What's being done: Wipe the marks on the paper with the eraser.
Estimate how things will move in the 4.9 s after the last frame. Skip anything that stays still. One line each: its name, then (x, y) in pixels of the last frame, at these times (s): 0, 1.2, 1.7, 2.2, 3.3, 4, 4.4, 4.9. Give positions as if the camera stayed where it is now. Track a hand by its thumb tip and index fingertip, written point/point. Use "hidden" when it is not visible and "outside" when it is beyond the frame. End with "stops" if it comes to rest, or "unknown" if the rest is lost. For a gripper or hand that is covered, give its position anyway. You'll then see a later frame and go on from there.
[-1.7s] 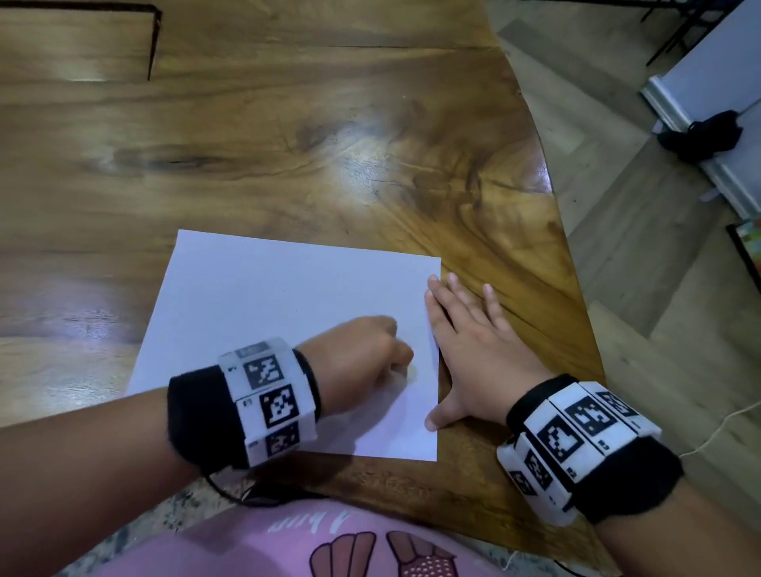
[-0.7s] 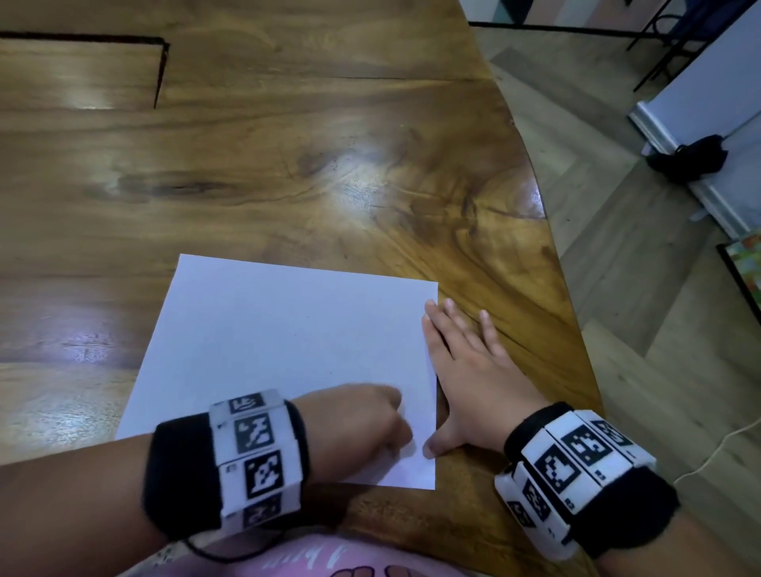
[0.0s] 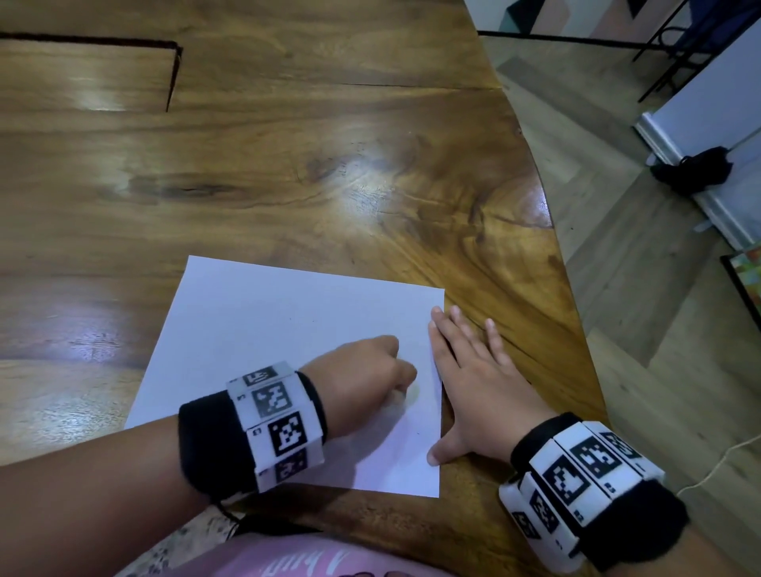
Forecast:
small white eraser: (397, 393) (385, 300) (398, 324) (388, 378) (405, 333) (374, 415) (343, 352) (309, 282)
left hand: (397, 385)/(396, 392) (393, 297)/(387, 295) (405, 321)/(403, 319) (392, 377)/(393, 371) (409, 336)/(401, 329) (371, 414)/(358, 423) (369, 399)/(360, 408) (353, 423)/(352, 430)
right hand: (419, 455)/(430, 312) (392, 394)/(419, 285) (392, 394)/(419, 284) (394, 396)/(419, 284) (407, 406)/(419, 286) stops

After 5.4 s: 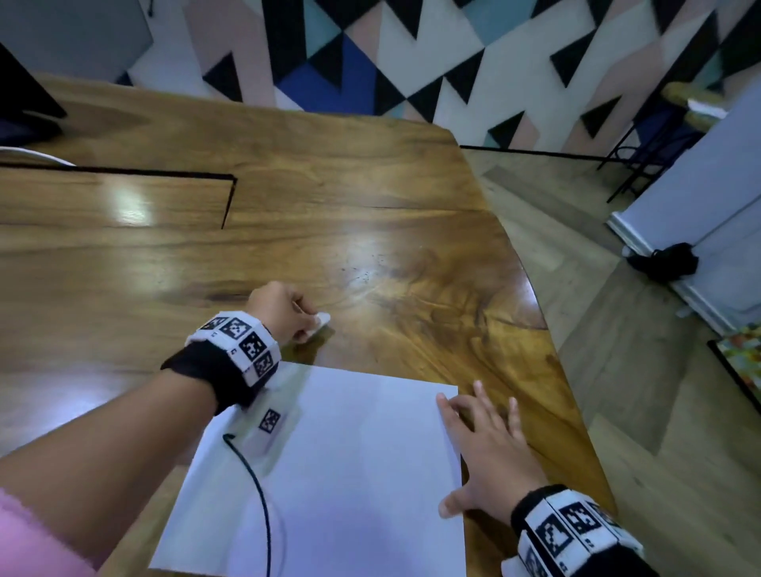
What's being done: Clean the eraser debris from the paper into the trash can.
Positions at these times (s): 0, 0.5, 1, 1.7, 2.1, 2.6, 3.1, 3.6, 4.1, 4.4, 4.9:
white sheet of paper: (329, 469) (329, 469) (329, 469) (334, 470) (323, 457) (278, 473) outside outside outside outside outside
small white eraser: (316, 324) (309, 302) (309, 302) (309, 302) (309, 302) (309, 302) (309, 302) (309, 302) hidden hidden hidden
left hand: (319, 320)/(315, 320) (285, 308)/(286, 299) outside/(217, 479) outside/(214, 500) (186, 480)/(192, 420) (148, 546)/(166, 516) outside outside outside outside outside
right hand: (431, 500)/(439, 383) (431, 490)/(437, 382) (425, 432)/(445, 380) (449, 459)/(448, 441) (449, 453)/(442, 446) (412, 410)/(400, 399) (278, 439)/(253, 432) outside outside outside outside

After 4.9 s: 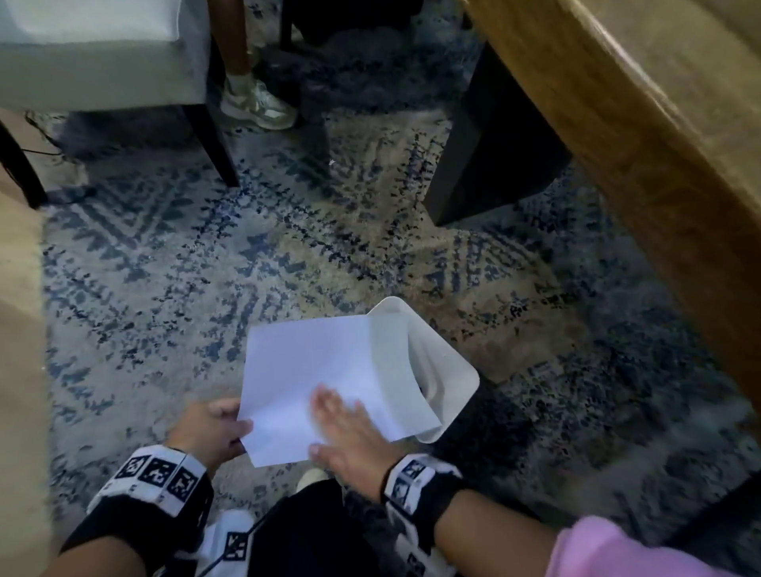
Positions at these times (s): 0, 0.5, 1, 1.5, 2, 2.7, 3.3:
white sheet of paper: (332, 385) (343, 384) (347, 387) (348, 380) (358, 388) (355, 379) (353, 376)
left hand: (248, 431)/(258, 411) (268, 426)/(279, 406) (281, 422)/(305, 402) (287, 414)/(312, 390) (298, 419)/(334, 386) (296, 402)/(318, 380) (295, 408)/(318, 383)
right hand: (304, 443)/(311, 393) (335, 428)/(337, 384) (354, 408)/(366, 384) (376, 383)/(397, 365) (378, 365)/(398, 343) (350, 416)/(356, 391) (388, 389)/(408, 355)

